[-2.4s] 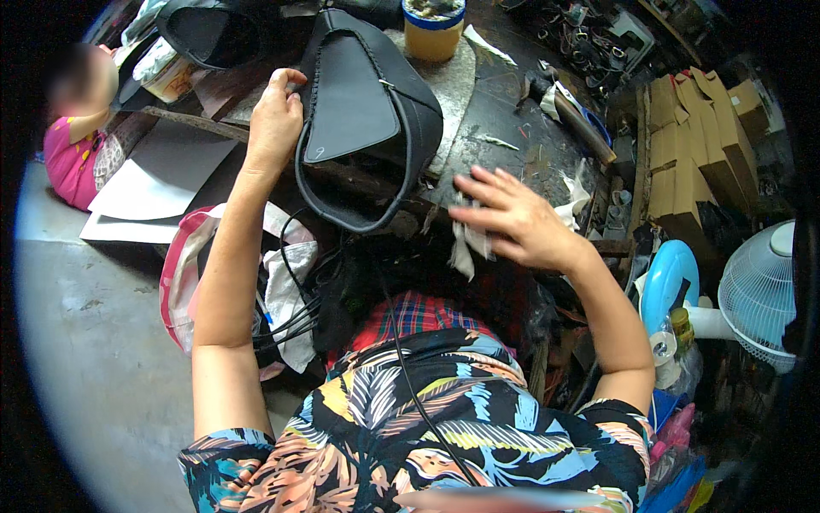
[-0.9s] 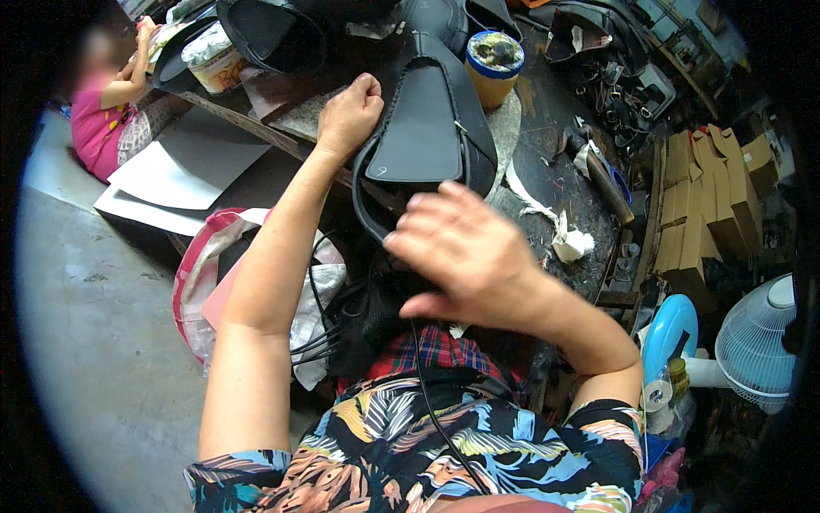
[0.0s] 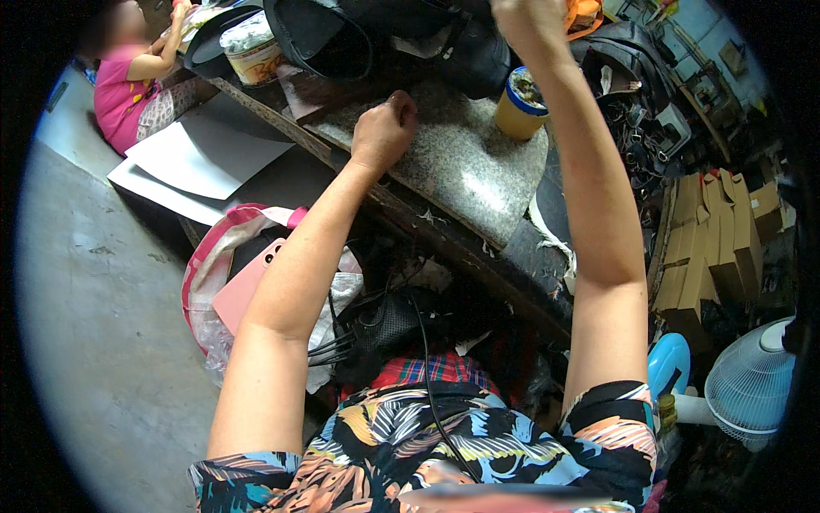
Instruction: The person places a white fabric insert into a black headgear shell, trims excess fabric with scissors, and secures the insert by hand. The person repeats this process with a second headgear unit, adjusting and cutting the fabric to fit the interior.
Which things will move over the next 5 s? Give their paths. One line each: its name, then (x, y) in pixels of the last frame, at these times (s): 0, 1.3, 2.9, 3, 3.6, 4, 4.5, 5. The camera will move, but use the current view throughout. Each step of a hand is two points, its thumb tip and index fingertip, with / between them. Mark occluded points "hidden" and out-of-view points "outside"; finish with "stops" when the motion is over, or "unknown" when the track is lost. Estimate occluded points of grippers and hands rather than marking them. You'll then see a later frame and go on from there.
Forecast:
black leather shell: (461, 38) hidden hidden hidden (518, 24) stops
long white fabric scrap: (556, 246) (585, 287) (541, 364) (535, 363) hidden hidden hidden hidden
right hand: outside (507, 294)/(520, 236) (535, 361)/(542, 312) (537, 376)/(537, 331) (535, 491)/(476, 486) (514, 484)/(468, 467) (495, 489)/(459, 467) (488, 494)/(447, 461)

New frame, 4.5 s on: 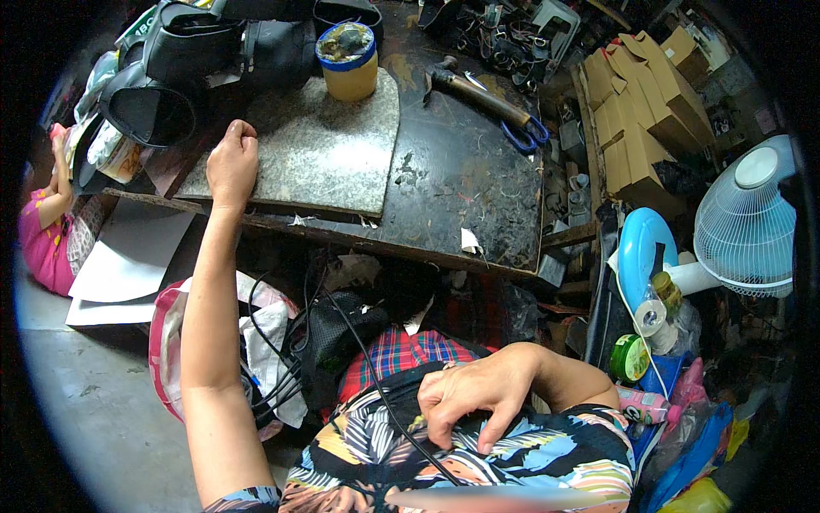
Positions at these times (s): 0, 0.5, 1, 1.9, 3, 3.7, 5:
black shell with brown interior and red trim: (347, 13) (347, 13) (347, 13) (347, 13) (347, 13) hidden (381, 142)
right hand: (490, 461)/(444, 450) (488, 467)/(431, 448) (476, 481)/(393, 478) (530, 470)/(434, 487) (353, 34)/(343, 7) (402, 33)/(370, 17) (471, 200)/(443, 198)

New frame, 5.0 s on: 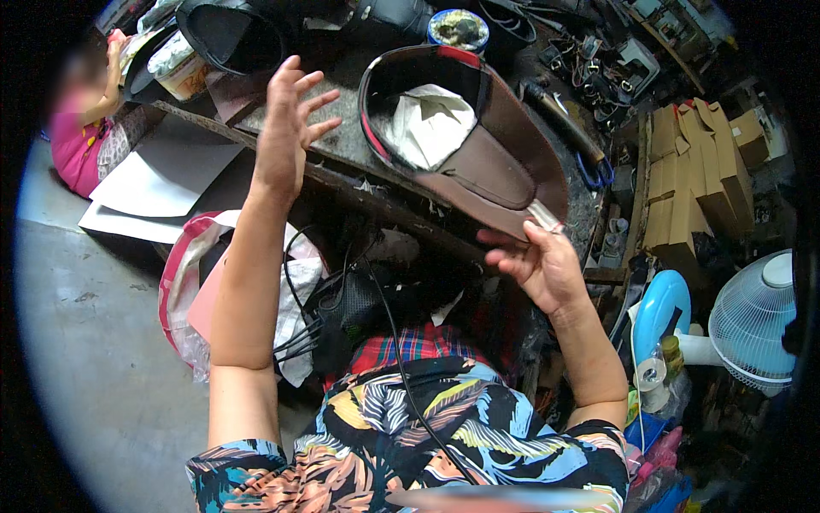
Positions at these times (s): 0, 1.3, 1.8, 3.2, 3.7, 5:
black shell with brown interior and red trim: (464, 135) (428, 155) (417, 147) (432, 154) (435, 159) (442, 163)
white fabric insert: (429, 126) (484, 206) (470, 199) (471, 231) (470, 231) (480, 240)
left hand: (310, 80)/(306, 59) (464, 158)/(480, 168) (436, 215)/(460, 143) (452, 198)/(464, 145) (442, 210)/(470, 163) (481, 208)/(479, 153)
right hand: (535, 217)/(508, 206) (472, 146)/(466, 124) (475, 160)/(467, 129) (475, 180)/(483, 167) (509, 168)/(512, 166) (525, 147)/(515, 145)

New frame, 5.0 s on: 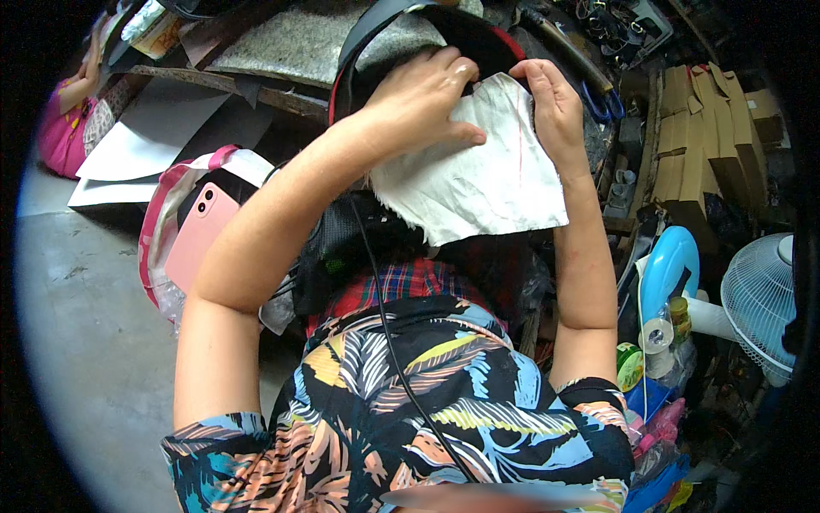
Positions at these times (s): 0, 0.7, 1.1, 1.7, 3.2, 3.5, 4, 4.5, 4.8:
white fabric insert: (474, 167) (443, 168) (444, 173) (440, 170) (465, 176) (465, 176) (463, 176) stops
left hand: (475, 132)/(471, 72) (466, 104)/(478, 67) (462, 99)/(464, 86) (467, 89)/(471, 58) (475, 88)/(472, 78) (478, 90)/(472, 81) (477, 89)/(473, 82) (481, 81)/(482, 70) (495, 112)/(481, 98)
right hand: (523, 67)/(513, 67) (487, 139)/(503, 121) (490, 102)/(491, 92) (478, 105)/(487, 88) (495, 100)/(501, 93) (497, 101)/(499, 95) (500, 97)/(501, 95) (488, 109)/(495, 101) (490, 112)/(494, 110)

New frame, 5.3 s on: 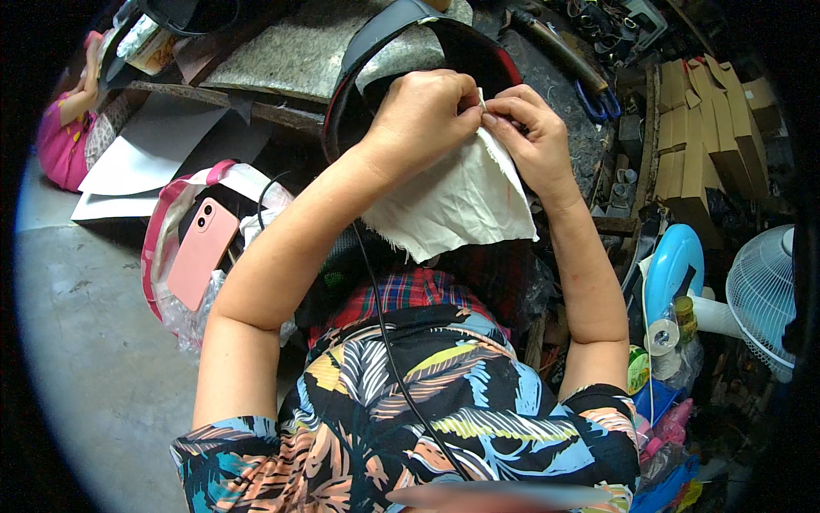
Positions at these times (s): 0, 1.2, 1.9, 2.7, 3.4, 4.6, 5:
black shell with brown interior and red trim: (420, 80) (418, 81) (424, 85) (431, 99) stops
white fabric insert: (454, 190) (461, 189) (461, 193) (437, 208) (435, 201) (440, 208) (439, 202)
left hand: (477, 110)/(471, 97) (475, 107)/(472, 76) (484, 133)/(488, 112) (476, 117)/(482, 107) (492, 103)/(484, 92) (483, 112)/(481, 100) (485, 101)/(479, 92)
right hand: (485, 119)/(484, 109) (512, 103)/(501, 105) (515, 109)/(518, 111) (507, 127)/(521, 66) (505, 109)/(514, 69) (495, 111)/(515, 65) (494, 107)/(518, 56)

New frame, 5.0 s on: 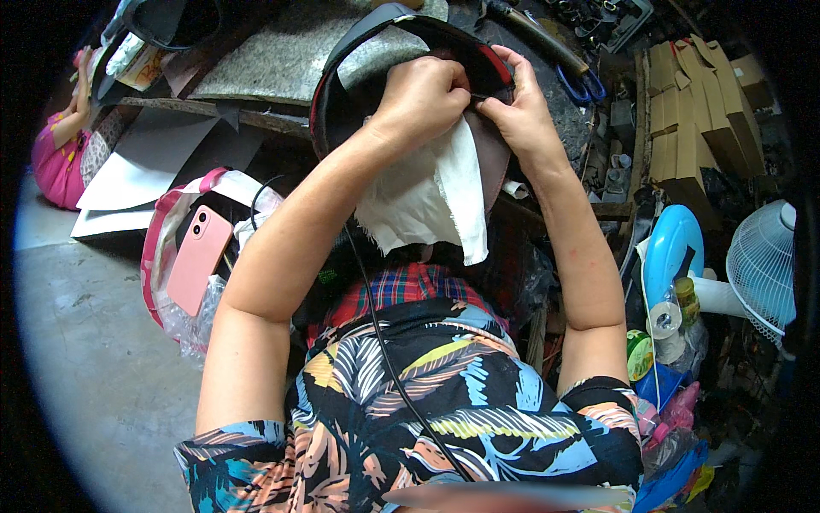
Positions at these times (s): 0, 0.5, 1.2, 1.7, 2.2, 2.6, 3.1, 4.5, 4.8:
black shell with brown interior and red trim: (413, 96) (410, 92) (410, 94) (407, 97) (411, 96) (412, 96) (417, 95) (449, 112) (450, 109)
white fabric insert: (427, 195) (420, 199) (417, 199) (415, 201) (420, 198) (423, 198) (417, 197) (470, 198) (470, 198)
blue-handled scissors: (577, 78) (577, 78) (577, 78) (577, 78) (577, 78) (577, 78) (577, 78) (565, 176) (553, 178)
left hand: (465, 92)/(460, 84) (480, 98)/(473, 83) (467, 101)/(461, 89) (464, 102)/(461, 90) (465, 99)/(461, 89) (462, 105)/(459, 92) (456, 92)/(466, 81) (492, 80)/(494, 67) (503, 79)/(487, 65)
right hand: (475, 97)/(496, 45) (474, 100)/(498, 49) (480, 105)/(497, 52) (478, 107)/(494, 47) (473, 106)/(498, 45) (469, 105)/(503, 48) (580, 73)/(582, 54) (574, 219)/(606, 192) (558, 217)/(593, 197)

